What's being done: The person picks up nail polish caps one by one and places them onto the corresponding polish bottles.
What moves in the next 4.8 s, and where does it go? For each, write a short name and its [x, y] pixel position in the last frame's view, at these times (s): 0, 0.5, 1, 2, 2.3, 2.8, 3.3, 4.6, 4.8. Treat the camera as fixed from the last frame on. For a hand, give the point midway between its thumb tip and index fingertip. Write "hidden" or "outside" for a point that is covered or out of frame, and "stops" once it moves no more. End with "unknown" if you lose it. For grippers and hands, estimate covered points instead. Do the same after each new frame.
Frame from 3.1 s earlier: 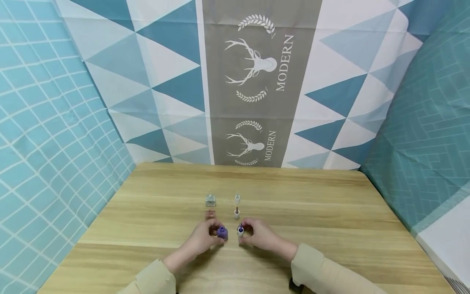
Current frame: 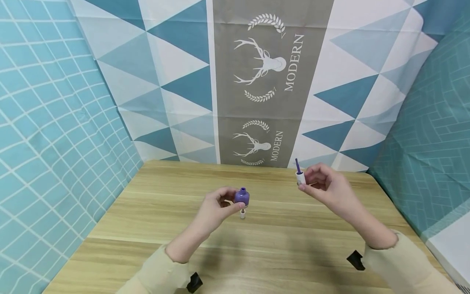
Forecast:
purple nail polish bottle: [242, 198] [250, 200] [259, 203] [265, 209] [266, 209] [265, 210] [267, 211] [271, 215] [271, 215]
white cap with purple brush: [300, 178] [300, 174] [293, 179] [294, 191] [293, 192] [293, 195] [291, 196] [282, 201] [281, 201]
left hand: [239, 201] [248, 204] [256, 207] [263, 213] [263, 213] [263, 213] [264, 215] [270, 218] [271, 217]
right hand: [300, 184] [300, 180] [293, 183] [291, 194] [291, 195] [290, 197] [289, 198] [278, 204] [277, 204]

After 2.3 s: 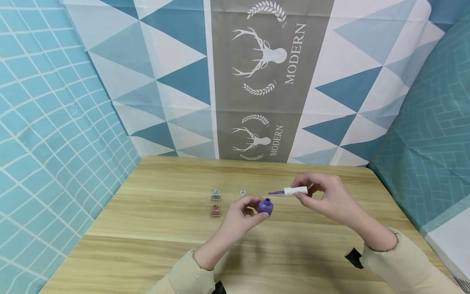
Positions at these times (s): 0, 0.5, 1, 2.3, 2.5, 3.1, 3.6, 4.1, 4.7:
purple nail polish bottle: [266, 207] [265, 208] [267, 209] [271, 213] [272, 213] [274, 212] stops
white cap with purple brush: [295, 190] [294, 193] [293, 194] [283, 200] [282, 200] stops
left hand: [263, 211] [263, 211] [265, 213] [270, 216] [271, 216] [273, 214] stops
right hand: [292, 193] [291, 195] [290, 196] [279, 202] [278, 203] [276, 201] [276, 198] [275, 195] [277, 193]

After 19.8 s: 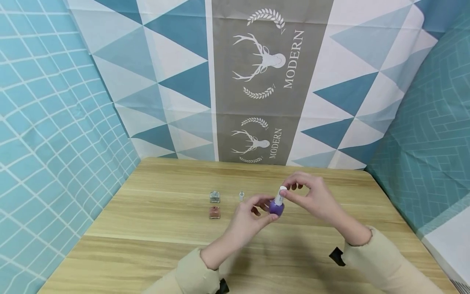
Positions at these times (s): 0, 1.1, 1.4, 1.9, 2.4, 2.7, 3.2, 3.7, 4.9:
purple nail polish bottle: [276, 208] [304, 186] [303, 188] [305, 187] [304, 191] stops
white cap with purple brush: [281, 195] [307, 175] [307, 177] [309, 179] [307, 183] stops
left hand: [272, 209] [206, 206] [205, 211] [209, 213] [209, 215] stops
right hand: [278, 193] [305, 174] [305, 176] [307, 176] [306, 179] [304, 182] [303, 183] [303, 178] [271, 185]

